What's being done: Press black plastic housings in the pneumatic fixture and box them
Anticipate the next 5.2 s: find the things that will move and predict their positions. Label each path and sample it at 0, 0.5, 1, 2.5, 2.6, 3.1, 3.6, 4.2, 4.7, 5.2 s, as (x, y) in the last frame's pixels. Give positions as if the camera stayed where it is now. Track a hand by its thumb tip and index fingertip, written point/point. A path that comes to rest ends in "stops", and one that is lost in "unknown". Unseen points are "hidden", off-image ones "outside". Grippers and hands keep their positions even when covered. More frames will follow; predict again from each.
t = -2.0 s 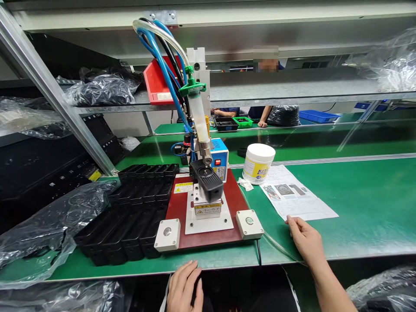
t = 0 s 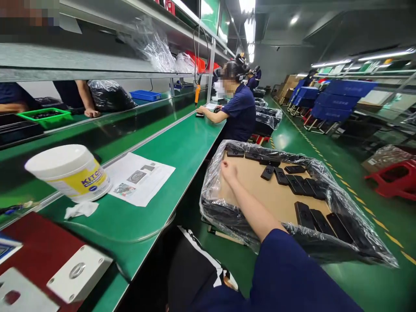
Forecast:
flat black plastic piece: hidden (270, 169) (187, 192) hidden hidden hidden hidden hidden hidden hidden
right hand: (220, 164)/(222, 166) (263, 171)/(263, 171) (200, 206)/(203, 182) unknown

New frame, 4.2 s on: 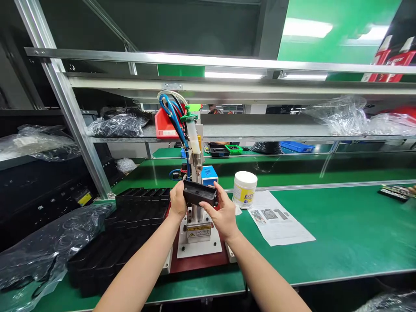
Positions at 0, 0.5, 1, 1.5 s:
black plastic housing: (200, 194) (196, 245) (201, 269) (159, 280)
left hand: (180, 181)/(185, 190) (168, 244)/(181, 233) (199, 293)/(191, 267) (151, 284)/(173, 276)
right hand: (201, 201)/(213, 182) (218, 244)/(214, 228) (216, 234)/(211, 241) (219, 255)/(216, 256)

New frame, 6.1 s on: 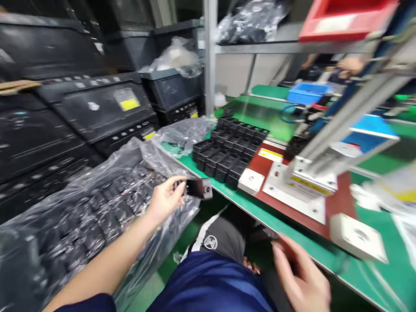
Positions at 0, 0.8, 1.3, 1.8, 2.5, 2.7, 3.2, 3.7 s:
black plastic housing: (198, 188) (277, 268) (273, 260) (268, 266) (265, 274) (264, 273) (292, 245) (333, 158)
left hand: (185, 184)/(185, 179) (275, 270)/(278, 239) (274, 270)/(278, 237) (276, 265)/(279, 236) (280, 251)/(278, 233) (288, 252)/(283, 234) (286, 231)/(293, 216) (355, 140)/(353, 130)
right hand: (275, 252)/(279, 235) (300, 297)/(321, 268) (310, 294)/(318, 263) (301, 299)/(324, 268) (291, 302)/(322, 286) (294, 296)/(325, 286) (319, 281)/(350, 251) (385, 172)/outside

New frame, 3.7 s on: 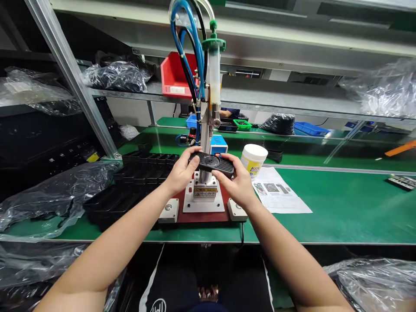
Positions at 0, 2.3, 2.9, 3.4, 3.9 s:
left hand: (199, 158)/(201, 150) (56, 195)/(54, 192) (208, 161)/(214, 158) (216, 176)/(218, 160) (207, 179)/(212, 162)
right hand: (214, 171)/(221, 156) (251, 217)/(253, 215) (252, 219)/(249, 217) stops

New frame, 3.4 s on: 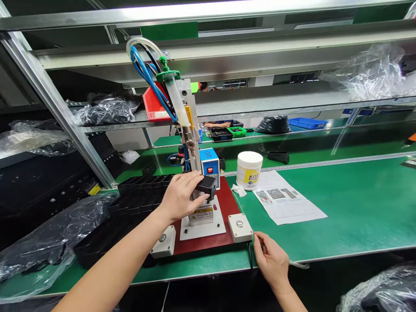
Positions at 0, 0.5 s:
left hand: (205, 195)/(205, 178) (196, 200)/(198, 182)

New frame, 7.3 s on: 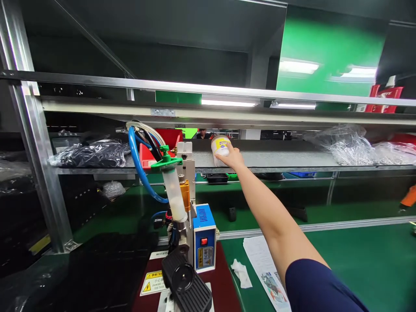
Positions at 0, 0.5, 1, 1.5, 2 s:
printed paper sheet: (268, 273) (268, 273) (296, 290) (295, 300) (287, 294)
right hand: (216, 155)/(228, 144) (242, 201)/(244, 191) (269, 297)/(269, 285) (265, 298)/(266, 286) (275, 295)/(271, 291)

